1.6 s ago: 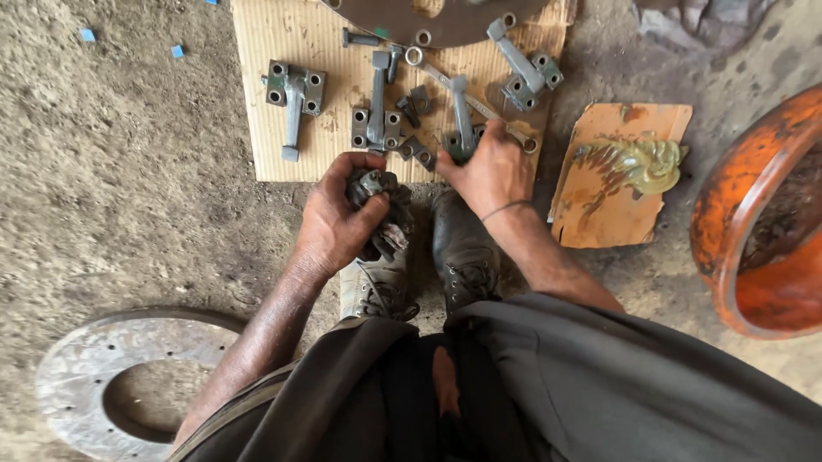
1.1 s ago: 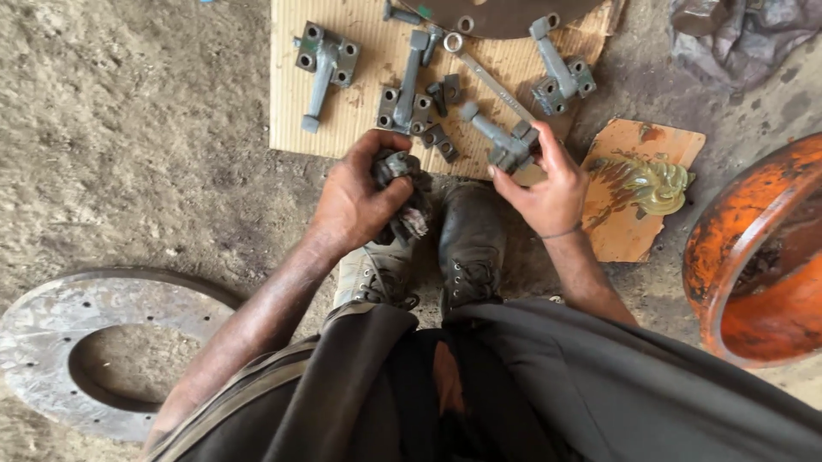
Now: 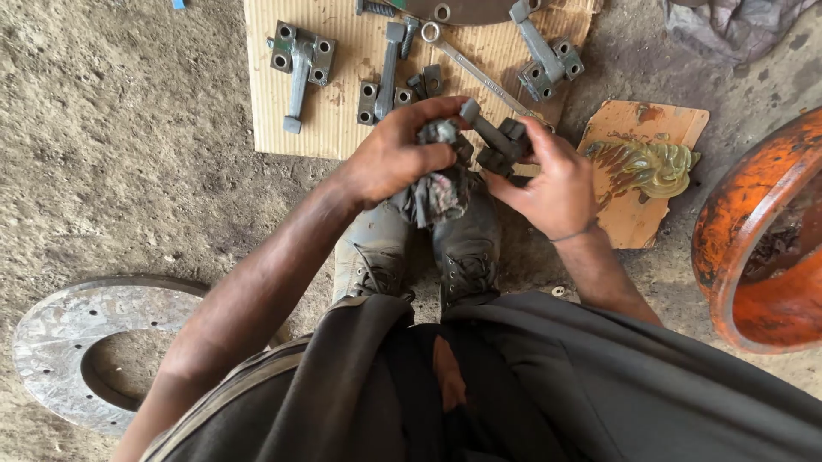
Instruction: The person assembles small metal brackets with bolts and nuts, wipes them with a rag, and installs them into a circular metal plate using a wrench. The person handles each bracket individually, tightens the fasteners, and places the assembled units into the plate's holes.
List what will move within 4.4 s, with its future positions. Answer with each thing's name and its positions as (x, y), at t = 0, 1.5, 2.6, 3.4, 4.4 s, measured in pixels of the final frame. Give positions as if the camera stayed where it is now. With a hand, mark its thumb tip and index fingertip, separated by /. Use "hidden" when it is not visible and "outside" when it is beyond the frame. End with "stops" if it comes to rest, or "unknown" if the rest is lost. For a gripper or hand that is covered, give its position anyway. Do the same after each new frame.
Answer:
dirty crumpled rag: (437, 180) (386, 188) (377, 160) (303, 127) (295, 94)
grey metal lever bracket: (301, 64) (301, 64) (301, 64) (301, 64) (354, 46)
grey metal lever bracket: (387, 92) (395, 110) (375, 90) (328, 64) (328, 64)
grey metal lever bracket: (498, 140) hidden (429, 121) stops
left hand: (446, 163)/(453, 101) (384, 169)/(394, 121) (377, 148)/(382, 94) (310, 123)/(274, 115) (319, 65)/(304, 29)
right hand: (491, 173)/(523, 116) (406, 126)/(437, 112) (403, 126)/(411, 57) (350, 36)/(288, 48) (383, 102)/(357, 11)

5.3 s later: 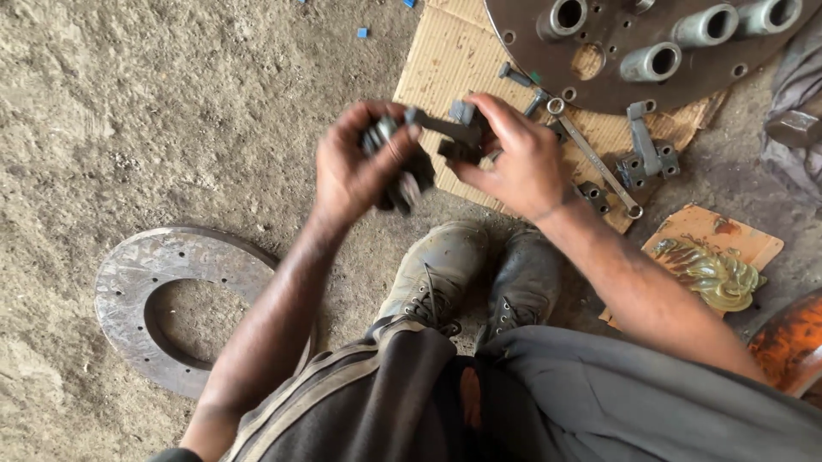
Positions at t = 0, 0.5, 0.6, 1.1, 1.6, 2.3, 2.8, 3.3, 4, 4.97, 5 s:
dirty crumpled rag: (398, 164) (405, 153) (419, 154) (366, 221) (380, 215) (415, 148) (427, 188) (405, 140) (434, 105) (438, 141) (448, 147)
grey metal lever bracket: (457, 132) (454, 101) (462, 103) (505, 110) (508, 110) (457, 73) (479, 66) stops
left hand: (419, 140)/(406, 119) (435, 127)/(421, 105) (447, 140)/(434, 111) (392, 199)/(385, 174) (411, 199)/(397, 164) (427, 107)/(409, 79) (406, 143)/(405, 124) (410, 129)/(397, 83) (447, 107)/(454, 29) (443, 104)/(453, 88) (452, 105)/(469, 95)
right hand: (454, 159)/(466, 99) (452, 131)/(454, 61) (456, 140)/(459, 68) (490, 159)/(498, 70) (492, 162)/(501, 72) (478, 102)/(464, 33) (469, 184)/(458, 133) (472, 188)/(510, 116) (460, 138)/(487, 58) (478, 258)/(468, 220) (491, 257)/(488, 211)

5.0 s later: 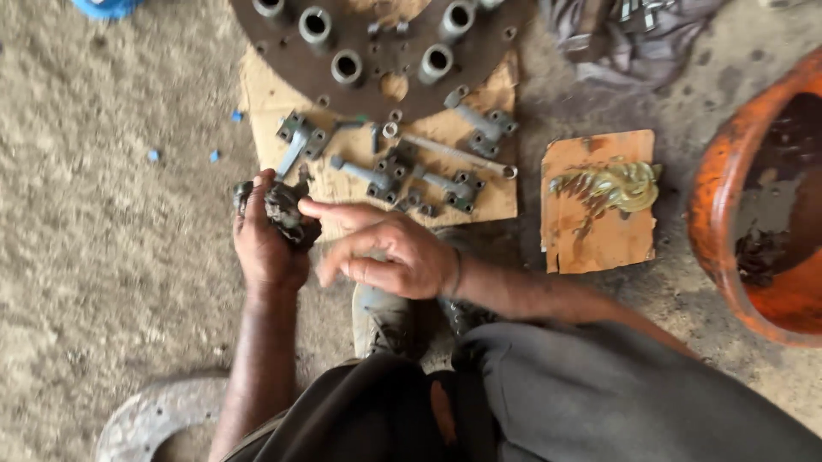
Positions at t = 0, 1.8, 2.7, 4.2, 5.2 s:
dirty crumpled rag: (283, 209) (295, 187) (302, 240) (371, 232) (264, 212)
left hand: (256, 181)/(281, 165) (279, 175)/(284, 179) (327, 238)/(311, 207) (388, 222)/(384, 225) (359, 217)/(342, 209)
right hand: (343, 275)/(316, 241) (586, 95)/(581, 83) (589, 80)/(592, 66) (628, 16)/(608, 16) (458, 186)/(457, 174)

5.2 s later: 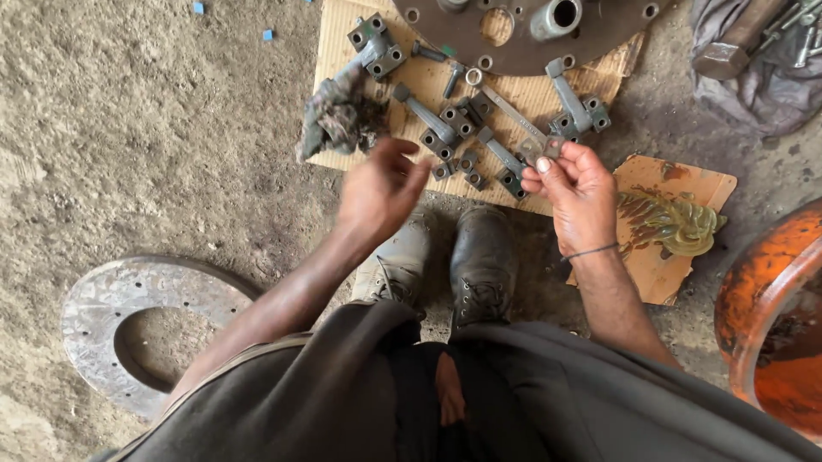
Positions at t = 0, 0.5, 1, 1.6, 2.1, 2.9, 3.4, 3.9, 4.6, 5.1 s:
grey metal lever bracket: (439, 127) (432, 128) (431, 120) (415, 128) (436, 144) (439, 167) (441, 179) (449, 173) (454, 190) (459, 181)
small two-hole metal plate: (534, 150) (466, 115) (465, 100) (441, 146) (430, 172) (433, 193) (438, 208) (443, 205) (435, 217) (436, 215)
small two-hole metal plate: (548, 146) (473, 113) (472, 98) (454, 146) (449, 178) (507, 181) (467, 185) (474, 178) (469, 196) (470, 193)
left hand: (426, 161)/(406, 147) (430, 138)/(413, 136) (428, 119)/(420, 134) (405, 110)/(438, 112) (411, 113)/(453, 118) (437, 161)/(470, 137) (447, 186)/(476, 155) (445, 161)/(477, 146) (448, 204)/(482, 165) (450, 197)/(481, 164)
right hand: (542, 163)/(545, 148) (466, 124)/(472, 113) (467, 109)/(475, 97) (449, 151)/(449, 137) (453, 180)/(458, 161) (508, 186)/(512, 166) (479, 194)/(481, 177) (438, 232)/(448, 203) (767, 67)/(774, 60) (814, 44)/outside

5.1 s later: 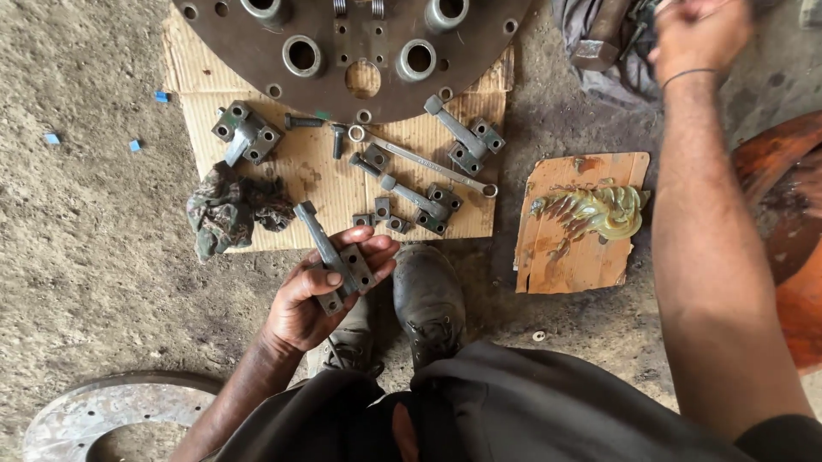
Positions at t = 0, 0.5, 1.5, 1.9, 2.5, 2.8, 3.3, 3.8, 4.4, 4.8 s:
grey metal lever bracket: (335, 266) (331, 259) (341, 265) (344, 273) (338, 272) (334, 281) (343, 290) (333, 290) (335, 294) (355, 296)
small two-hole metal plate: (327, 299) (326, 288) (328, 290) (337, 296) (342, 295) (334, 308) (342, 326) (326, 321) hidden hidden
small two-hole metal plate: (357, 267) (352, 256) (351, 258) (359, 263) (358, 267) (356, 279) (365, 298) (351, 294) (359, 295) (378, 303)
steel bolt: hidden hidden (371, 270) (376, 276) (369, 288) (365, 293) (362, 300) (357, 308) (365, 311) (383, 318)
left hand: (334, 280)/(365, 232) (330, 267)/(359, 215) (328, 263)/(352, 232) (337, 269)/(359, 234) (341, 270)/(358, 231) (340, 281)/(359, 242) (352, 300)/(376, 258) (334, 301)/(372, 244) (347, 318)/(369, 243) (361, 326)/(393, 248)
right hand: (669, 14)/outside (595, 109)/(601, 100) (380, 272)/(382, 258) (381, 278)/(393, 265) (379, 289)/(377, 262) (566, 110)/(563, 104) (651, 19)/(665, 10) unknown

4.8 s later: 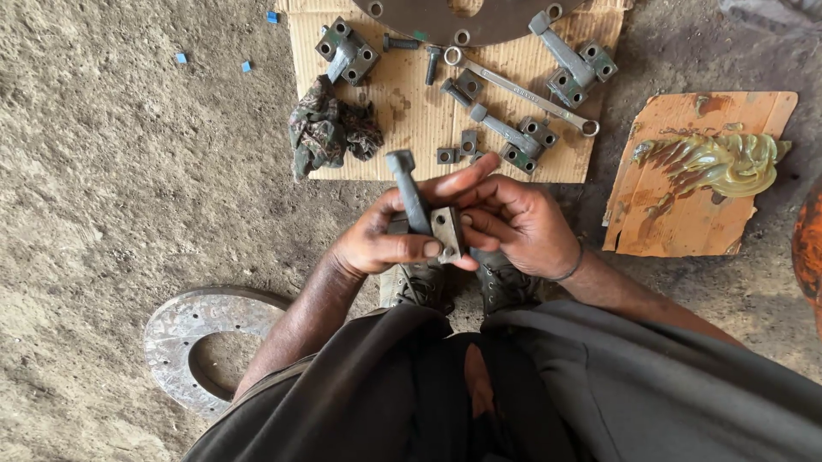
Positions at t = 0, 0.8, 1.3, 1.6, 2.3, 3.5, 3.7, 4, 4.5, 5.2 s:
grey metal lever bracket: (423, 225) (433, 202) (423, 200) (425, 192) (429, 180) (404, 193) (412, 168) (398, 143) (397, 145) (406, 144)
small two-hole metal plate: hidden (427, 245) (426, 234) (426, 225) (428, 216) (401, 226) (412, 198) (398, 172) (395, 175) (404, 174)
small two-hole metal plate: (446, 235) (455, 212) (444, 200) (447, 193) (451, 187) (423, 198) (431, 166) (411, 127) (408, 129) (415, 128)
steel bolt: (450, 252) (460, 231) (456, 215) (455, 205) (457, 201) (430, 213) (426, 183) (421, 136) stops
steel bolt: (456, 216) (457, 207) (447, 191) (442, 182) (444, 175) (415, 188) (409, 161) (400, 119) stops
steel bolt: hidden hidden hidden hidden hidden hidden hidden (468, 171) (438, 176) (441, 175)
left hand: (426, 256)/(469, 178) (451, 231)/(458, 161) (437, 214)/(454, 166) (440, 206)/(462, 156) (436, 193)/(468, 146) (406, 200)/(441, 158) (403, 165)/(443, 129) (390, 132)/(425, 102) (384, 134)/(422, 101) (390, 131)/(428, 104)
right hand: (468, 221)/(462, 208) (476, 218)/(489, 192) (548, 126)/(554, 117) outside outside unknown

